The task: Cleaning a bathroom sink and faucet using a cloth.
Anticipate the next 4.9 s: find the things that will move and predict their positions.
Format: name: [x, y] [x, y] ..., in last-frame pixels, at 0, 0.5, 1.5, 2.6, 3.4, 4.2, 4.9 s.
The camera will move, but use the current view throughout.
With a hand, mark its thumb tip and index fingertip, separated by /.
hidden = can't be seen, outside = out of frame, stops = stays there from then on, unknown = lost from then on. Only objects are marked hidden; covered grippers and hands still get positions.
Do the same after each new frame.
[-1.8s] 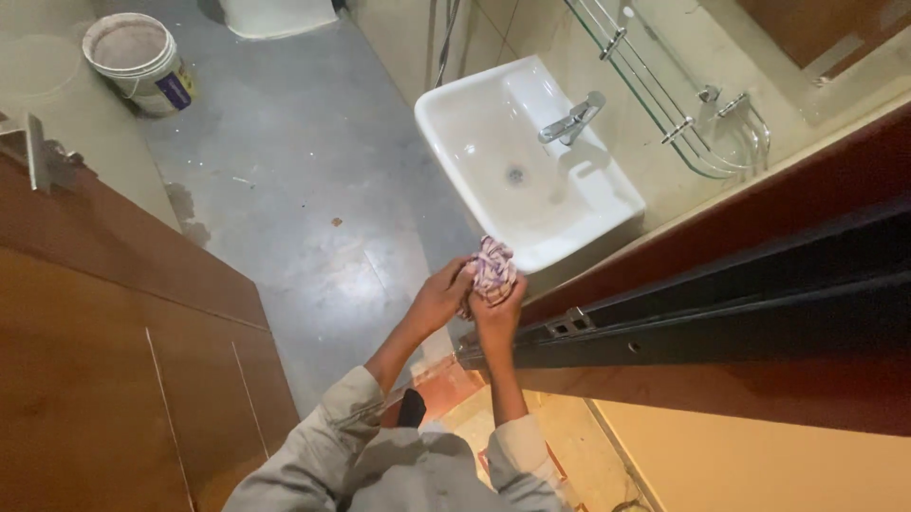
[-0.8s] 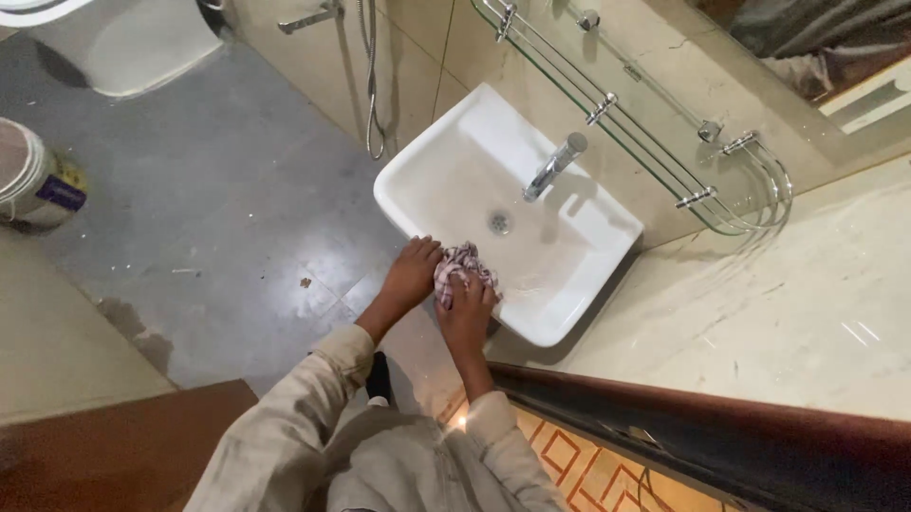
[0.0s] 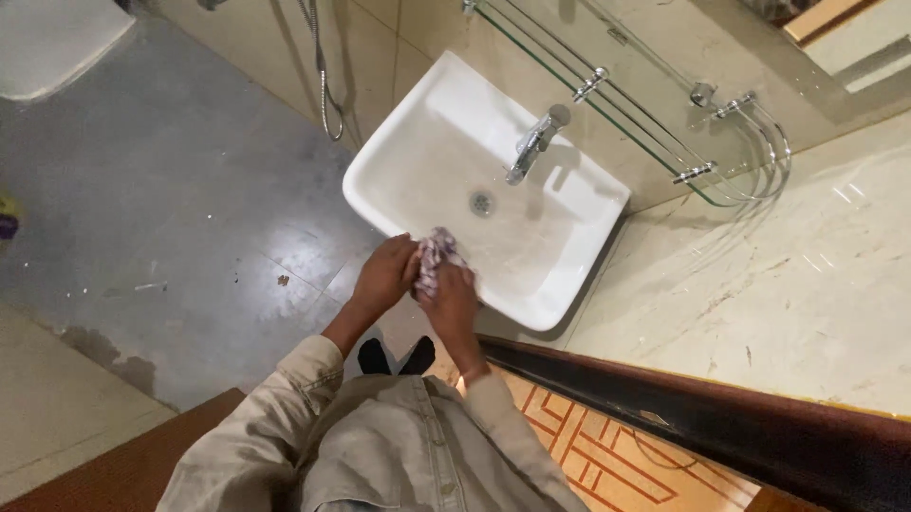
purple and white checked cloth: [437, 260] [579, 271] [612, 187] [381, 193] [354, 144] [350, 149] [400, 48]
left hand: [417, 255]/[415, 243] [517, 321]/[528, 303] [477, 298]/[487, 278] [339, 119]/[356, 119] [315, 148]/[322, 137] [326, 156]/[330, 142] [354, 100]/[349, 79]
right hand: [423, 288]/[437, 267] [573, 283]/[607, 278] [590, 180]/[630, 183] [357, 205]/[380, 178] [356, 129]/[372, 125] [324, 190]/[344, 145] [395, 67]/[401, 43]

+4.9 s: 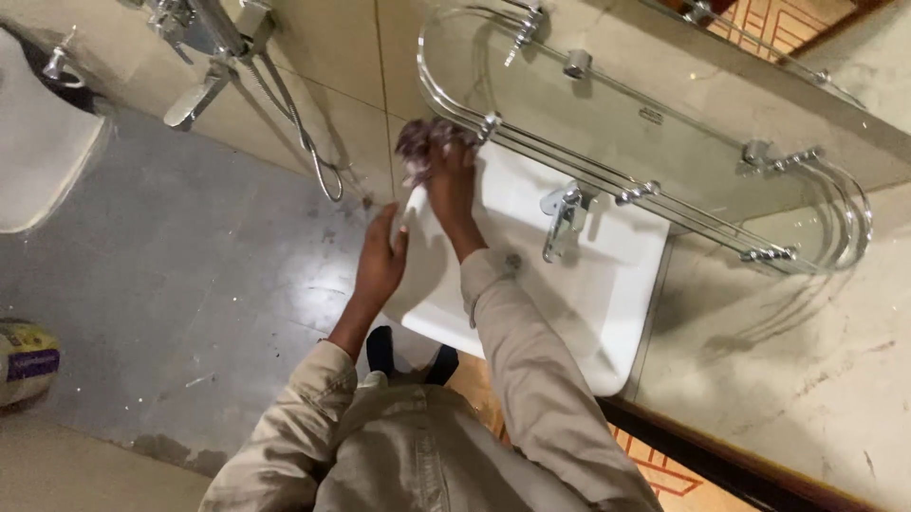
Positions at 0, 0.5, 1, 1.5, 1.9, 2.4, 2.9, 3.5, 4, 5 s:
purple and white checked cloth: [431, 146] [408, 291] [564, 338] [585, 315] [585, 318] [545, 327] [386, 265] [402, 215] [524, 177] [609, 225]
left hand: [402, 229]/[391, 205] [396, 212]/[404, 198] [567, 245]/[593, 221] [603, 248]/[616, 231] [608, 243]/[611, 232] [579, 239]/[597, 228] [371, 245]/[380, 238] [378, 217]/[377, 202] [501, 193]/[499, 166] [599, 186]/[597, 175]
right hand: [429, 167]/[432, 142] [398, 324]/[400, 295] [555, 345]/[573, 339] [583, 315]/[598, 307] [584, 317]/[595, 304] [542, 328]/[543, 327] [379, 292]/[385, 255] [402, 220]/[389, 204] [529, 182]/[549, 161] [606, 215]/[634, 210]

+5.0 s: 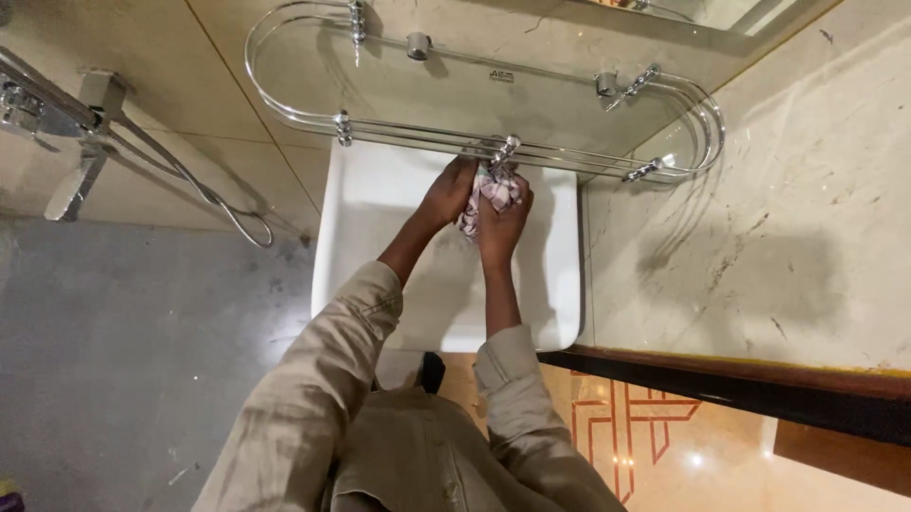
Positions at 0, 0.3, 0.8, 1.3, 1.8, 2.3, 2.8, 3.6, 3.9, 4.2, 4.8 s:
purple and white checked cloth: [490, 196] [537, 207] [478, 221] [480, 246] [494, 183] [532, 189] [545, 211] [558, 211] [567, 286] [562, 222] [560, 244]
left hand: [471, 163]/[472, 152] [463, 165]/[470, 163] [473, 177]/[465, 172] [479, 168]/[471, 169] [468, 171]/[467, 157] [476, 175]/[475, 170] [464, 180]/[461, 183] [468, 178]/[465, 176] [471, 170]/[469, 172] [478, 176]/[473, 170] [471, 163]/[471, 165]
right hand: [483, 188]/[507, 175] [540, 193]/[542, 182] [482, 219]/[489, 203] [482, 239]/[491, 221] [477, 173]/[478, 167] [512, 180]/[546, 167] [536, 189]/[542, 177] [560, 203]/[562, 193] [566, 294]/[569, 268] [558, 222]/[560, 210] [561, 248]/[560, 235]

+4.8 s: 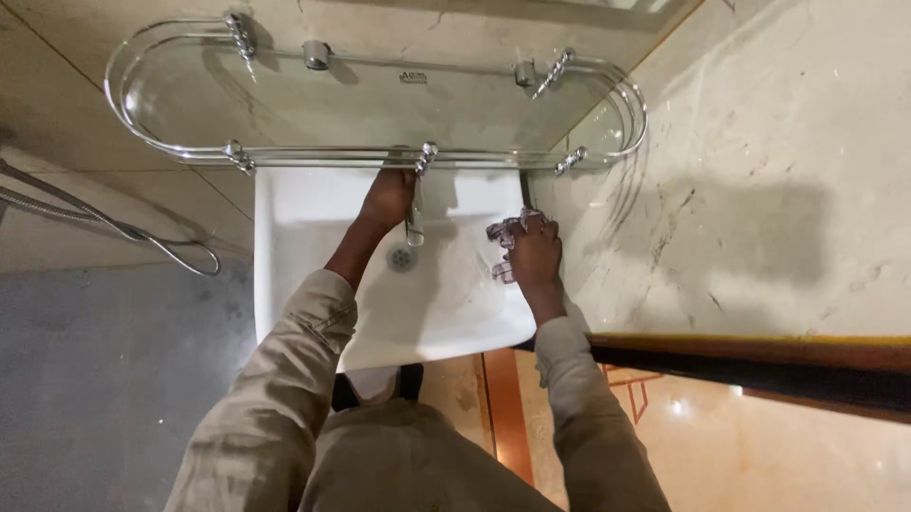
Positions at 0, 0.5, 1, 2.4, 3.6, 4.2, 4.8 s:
purple and white checked cloth: [514, 240] [511, 209] [526, 315] [531, 317] [498, 184] [508, 188] [487, 193]
left hand: [412, 170]/[414, 171] [417, 194]/[412, 200] [413, 167]/[415, 180] [417, 166]/[420, 181] [417, 174]/[415, 171] [421, 183]/[420, 177] [419, 188]/[420, 173]
right hand: [516, 244]/[513, 231] [510, 198]/[512, 192] [524, 318]/[526, 302] [519, 342]/[529, 316] [477, 195]/[482, 187] [447, 192]/[450, 183] [472, 190]/[476, 177]

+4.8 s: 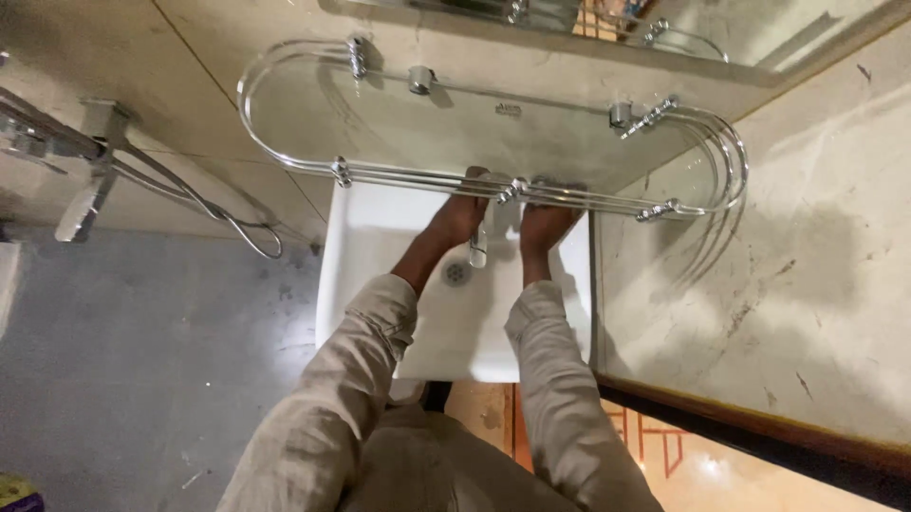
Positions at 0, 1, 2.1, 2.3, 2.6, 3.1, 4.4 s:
purple and white checked cloth: [552, 201] [421, 184] [323, 194] [350, 178] [428, 182] [380, 182] [358, 282]
left hand: [488, 189]/[491, 175] [402, 181]/[420, 167] [335, 189]/[332, 190] [353, 176]/[356, 185] [437, 190]/[438, 170] [393, 193]/[395, 179] [366, 298]/[360, 269]
right hand: [537, 196]/[543, 183] [418, 181]/[432, 167] [496, 194]/[507, 177] [499, 187]/[510, 170] stops

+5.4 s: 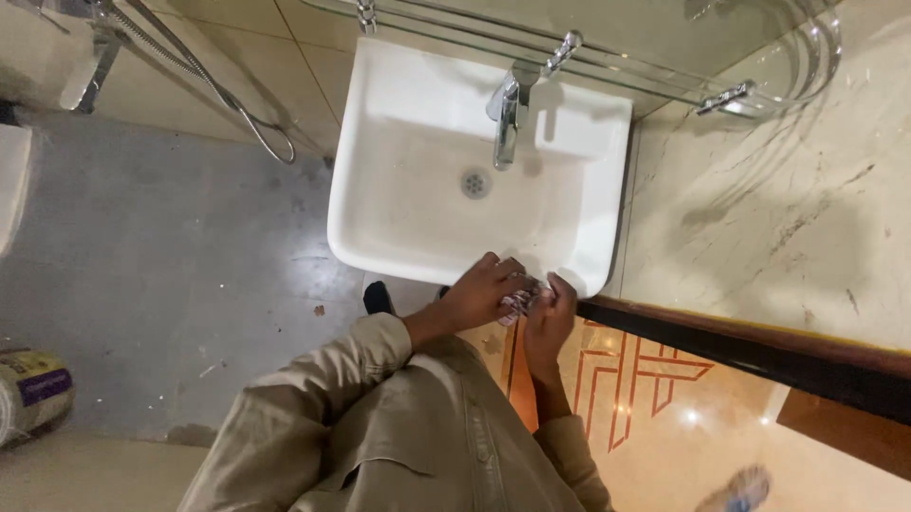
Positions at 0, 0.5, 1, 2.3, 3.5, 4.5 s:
purple and white checked cloth: [522, 299] [502, 286] [570, 282] [613, 139] [470, 278] [323, 116]
left hand: [510, 308]/[531, 282] [497, 291]/[512, 267] [558, 300]/[574, 263] [516, 311]/[530, 285] [435, 261]/[440, 239] [271, 245]/[271, 231]
right hand: [550, 291]/[551, 277] [485, 300]/[511, 261] [543, 306]/[566, 273] [610, 151]/[637, 126] [472, 296]/[493, 266] [342, 117]/[328, 82]

